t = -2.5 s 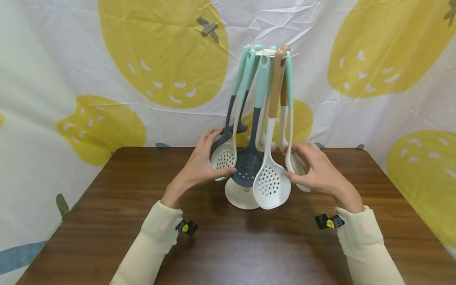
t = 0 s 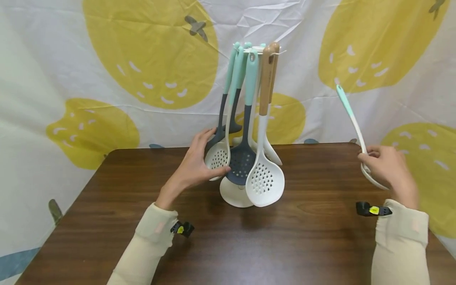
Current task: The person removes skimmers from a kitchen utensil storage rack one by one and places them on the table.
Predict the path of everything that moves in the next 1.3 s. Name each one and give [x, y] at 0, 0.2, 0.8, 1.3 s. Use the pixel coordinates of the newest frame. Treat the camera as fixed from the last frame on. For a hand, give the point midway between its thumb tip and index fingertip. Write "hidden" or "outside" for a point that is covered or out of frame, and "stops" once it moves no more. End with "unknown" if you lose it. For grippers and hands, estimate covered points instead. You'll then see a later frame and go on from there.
white oval skimmer with mint handle: [361, 140] [367, 158] [365, 176] [364, 172]
right hand: [346, 153] [354, 168] [355, 182] [354, 178]

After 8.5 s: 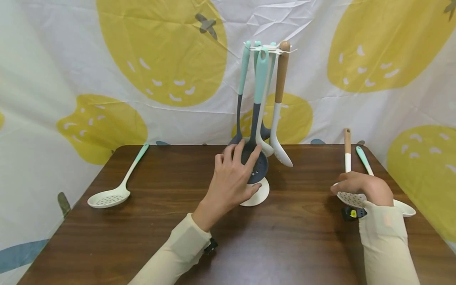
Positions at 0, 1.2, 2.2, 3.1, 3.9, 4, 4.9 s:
white deep skimmer with wooden handle: [348, 164] [342, 169] [342, 168] [342, 175] stops
dark gray round skimmer with mint handle: [254, 127] [256, 128] [252, 128] [240, 120] [168, 131] [159, 135] [154, 166]
left hand: [255, 163] [256, 167] [252, 170] [246, 163] [185, 168] [177, 171] [164, 193]
right hand: [324, 184] [318, 189] [318, 186] [296, 153] [276, 154] [275, 156] [282, 162]

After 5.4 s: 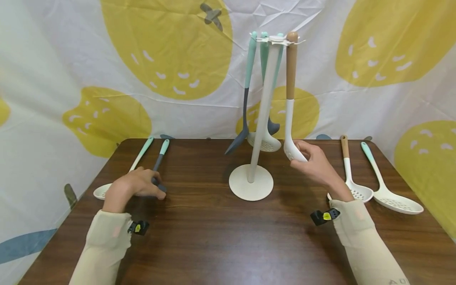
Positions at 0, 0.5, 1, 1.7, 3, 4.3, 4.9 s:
white wide skimmer with wooden handle: [289, 127] [289, 127] [290, 127] [297, 123] [322, 134] [311, 168] [312, 170]
left hand: [165, 186] [163, 181] [163, 183] [164, 181] [165, 171] [170, 174] [172, 174]
right hand: [283, 158] [283, 147] [279, 146] [286, 143] [306, 153] [301, 174] [302, 177]

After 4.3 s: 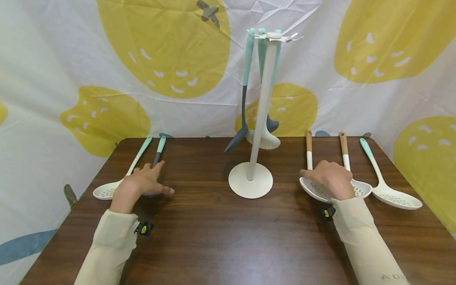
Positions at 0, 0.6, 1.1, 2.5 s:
left hand: [169, 173] [171, 173] [172, 173] [231, 132]
right hand: [300, 171] [301, 174] [302, 175] [307, 154]

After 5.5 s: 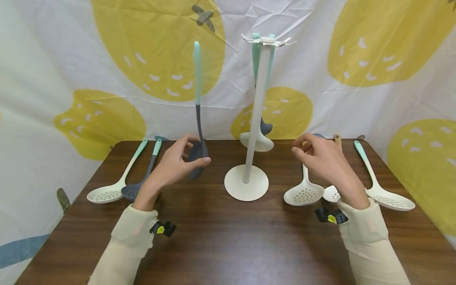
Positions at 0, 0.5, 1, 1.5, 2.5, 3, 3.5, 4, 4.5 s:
dark gray oval skimmer with mint handle: [200, 131] [188, 140] [183, 146] [182, 155] [181, 167] stops
left hand: [204, 150] [191, 158] [186, 162] [182, 172] [183, 183] [184, 181] [187, 180] [185, 169] [185, 167]
right hand: [285, 147] [269, 143] [264, 136] [262, 142] [263, 150] [263, 148] [265, 141] [268, 129] [261, 132]

